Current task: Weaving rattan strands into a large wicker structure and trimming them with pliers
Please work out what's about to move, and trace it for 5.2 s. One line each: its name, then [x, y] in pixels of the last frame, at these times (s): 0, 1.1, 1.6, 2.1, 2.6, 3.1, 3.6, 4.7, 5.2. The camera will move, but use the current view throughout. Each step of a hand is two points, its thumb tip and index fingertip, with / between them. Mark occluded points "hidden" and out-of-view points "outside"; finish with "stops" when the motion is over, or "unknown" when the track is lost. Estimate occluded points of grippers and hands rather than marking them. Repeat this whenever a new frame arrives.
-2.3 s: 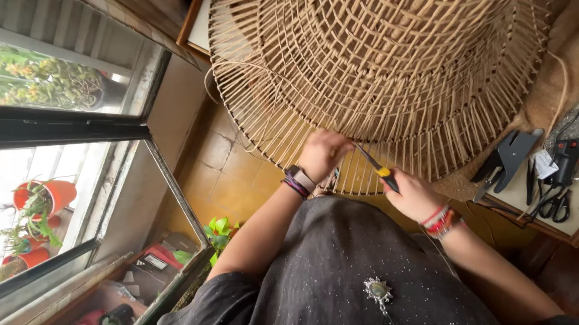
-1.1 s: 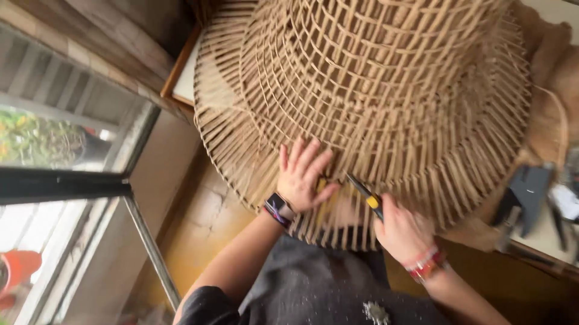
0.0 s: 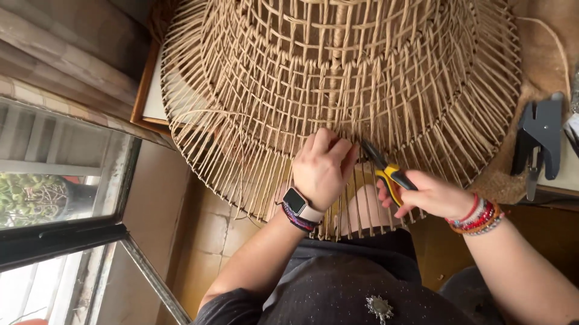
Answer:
yellow and black needle-nose pliers: [387, 172] [284, 169] [293, 171] [300, 169] stops
large woven wicker lampshade: [342, 86] [333, 89] [328, 89] [334, 91] stops
long rattan weaving strand: [249, 117] [368, 139] [377, 139] [364, 146] [364, 141] [386, 134] [395, 138] [383, 135] [386, 134]
left hand: [358, 145]/[345, 150] [294, 168]/[290, 156] [301, 163]/[301, 155] [303, 168]/[303, 159] [302, 167]/[302, 158] [304, 164]/[302, 156] [305, 164]/[302, 158] [299, 163]/[298, 158] [297, 163]/[302, 157]
right hand: [395, 191]/[378, 193] [379, 149]/[401, 135] [434, 145]/[444, 145] [372, 153]/[384, 143] [373, 147]/[380, 143] [452, 135]/[466, 128] [466, 131]/[473, 154] [444, 142]/[437, 131] [435, 134]/[441, 132]

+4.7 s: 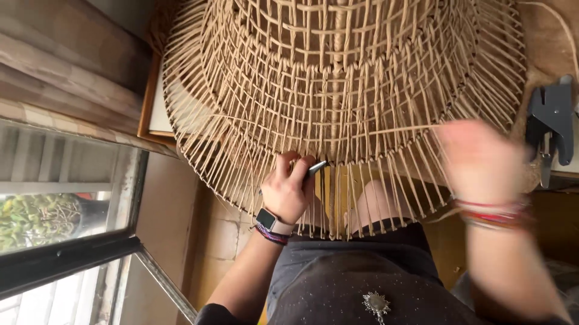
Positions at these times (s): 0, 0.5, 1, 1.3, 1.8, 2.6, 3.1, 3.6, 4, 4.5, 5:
long rattan weaving strand: [394, 131] [396, 129] [371, 134] [379, 131] [376, 130] [394, 130] [397, 129] [359, 134] [361, 133] [383, 131] [402, 121]
right hand: [457, 134]/[448, 124] [447, 127]/[453, 125] [375, 140]/[379, 137] [409, 137]/[395, 132] [389, 136]/[390, 128] [444, 128]/[457, 126] [458, 129]/[454, 132] [367, 136]/[384, 142] [371, 134]/[379, 137] [435, 131]/[431, 124] [452, 126]/[455, 126]

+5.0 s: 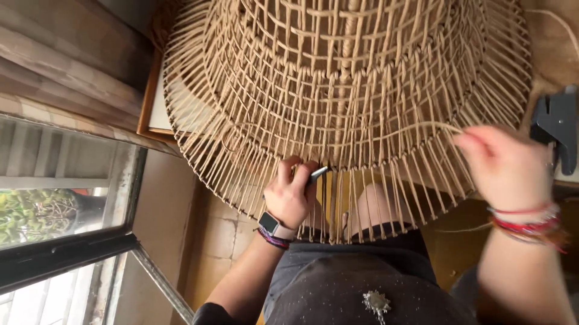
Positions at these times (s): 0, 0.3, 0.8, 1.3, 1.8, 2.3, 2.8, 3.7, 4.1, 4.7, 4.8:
yellow and black needle-nose pliers: [315, 174] [289, 183] [257, 168] [300, 183] [296, 176] [262, 179] [265, 176] [284, 174] [283, 174] [281, 180] [281, 181]
large woven wicker lampshade: [346, 97] [358, 90] [356, 93] [350, 93] [347, 93] [346, 99] [346, 99] [343, 86] stops
long rattan weaving strand: [407, 128] [376, 140] [363, 143] [388, 141] [397, 135] [371, 147] [378, 146] [368, 136] [345, 146] stops
left hand: [313, 170]/[314, 165] [291, 184]/[290, 162] [246, 168]/[248, 163] [294, 178]/[300, 154] [292, 173]/[299, 158] [266, 166]/[271, 132] [269, 165]/[273, 129] [298, 167]/[284, 163] [291, 171]/[275, 163] [293, 175]/[280, 179] [297, 173]/[280, 185]
right hand: [459, 135]/[462, 136] [387, 139]/[395, 146] [376, 140]/[402, 159] [421, 145]/[421, 149] [465, 131]/[470, 132] [396, 146]/[430, 167] [405, 143]/[439, 161] [391, 123]/[394, 117] [377, 31]/outside [453, 32]/outside [451, 37]/outside

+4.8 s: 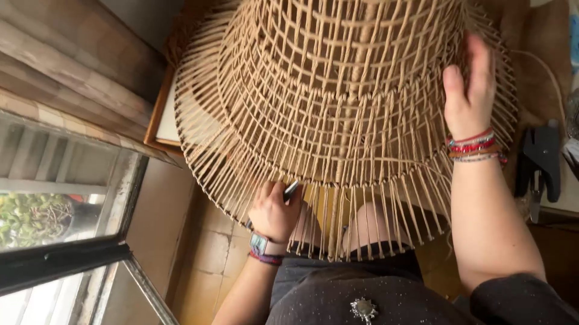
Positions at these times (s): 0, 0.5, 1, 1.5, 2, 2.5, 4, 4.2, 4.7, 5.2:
yellow and black needle-nose pliers: [289, 191] [250, 178] [210, 120] [209, 139] [313, 215] [323, 241] [264, 233] [263, 242] [294, 248] [228, 228]
long rattan weaving strand: [375, 161] [375, 161] [375, 161] [375, 161] [295, 201] [357, 272] [284, 255] [283, 262] [286, 275] [277, 247]
left hand: [304, 185]/[287, 195] [266, 168]/[250, 174] [223, 116]/[208, 113] [213, 140]/[212, 133] [325, 205]/[328, 191] [328, 245]/[343, 231] [251, 237]/[260, 226] [256, 232]/[255, 201] [288, 251]/[302, 229] [232, 222]/[228, 228]
right hand: [452, 68]/[472, 35] [443, 75]/[495, 19] [376, 119]/[413, 104] [349, 187]/[350, 171] [331, 211]/[330, 197] [382, 236]/[380, 233] [350, 217]/[345, 215] [339, 222]/[336, 216] [320, 236]/[317, 230] [358, 214]/[362, 204]

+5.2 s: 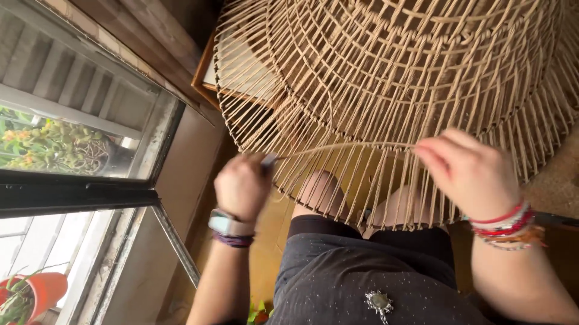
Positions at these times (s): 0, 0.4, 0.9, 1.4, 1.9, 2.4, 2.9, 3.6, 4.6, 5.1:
yellow and black needle-nose pliers: [267, 162] [273, 163] [333, 177] [317, 164] [377, 148] [359, 147] [354, 141] [384, 164] [417, 178] [399, 160]
long rattan weaving strand: [348, 144] [342, 147] [338, 151] [315, 111] [314, 96] [333, 85] [330, 91] [332, 99] [371, 133] [367, 124]
left hand: [272, 157]/[267, 164] [278, 159]/[274, 163] [339, 185]/[344, 165] [318, 123]/[327, 106] [306, 101]/[304, 94] [313, 90]/[321, 90] [317, 96]/[316, 94] [339, 109]/[333, 107] [374, 135]/[372, 137] [378, 131]/[362, 117]
right hand: [412, 156]/[417, 148] [401, 151]/[406, 147] [353, 166]/[349, 163] [317, 202]/[320, 165] [383, 186]/[367, 176] [365, 179]/[343, 171] [363, 177]/[343, 172] [392, 195]/[373, 187] [424, 204]/[411, 189] [415, 184]/[398, 185]

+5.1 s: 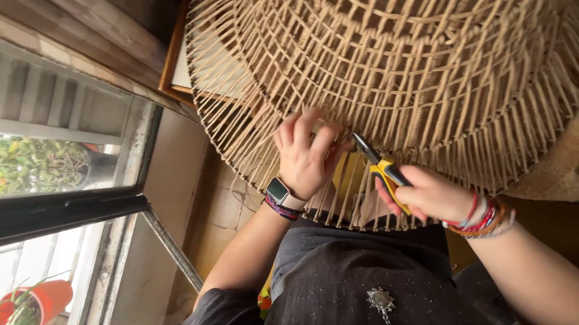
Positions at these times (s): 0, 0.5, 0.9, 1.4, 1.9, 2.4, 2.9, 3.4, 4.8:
yellow and black needle-nose pliers: [381, 168] [417, 187] [398, 167] [440, 185] [420, 163] [468, 182] [449, 162] [480, 176] [493, 195]
long rattan weaving strand: [342, 135] [317, 121] [299, 120] [319, 121] [318, 118] [343, 122] [347, 118] [339, 123] [526, 113]
left hand: [354, 143]/[336, 127] [373, 157]/[366, 153] [363, 144]/[353, 139] [404, 167]/[395, 159] [401, 152]/[375, 131] [439, 156]/[419, 153] [424, 140]/[398, 135] [437, 148]/[438, 124] [530, 201]/[517, 160]
right hand: [398, 194]/[381, 195] [433, 217]/[413, 212] [416, 195]/[394, 196] [451, 210]/[446, 201] [433, 187]/[425, 191] [479, 206]/[464, 197] [470, 188]/[439, 183] [497, 195]/[491, 175] [492, 209]/[490, 199]

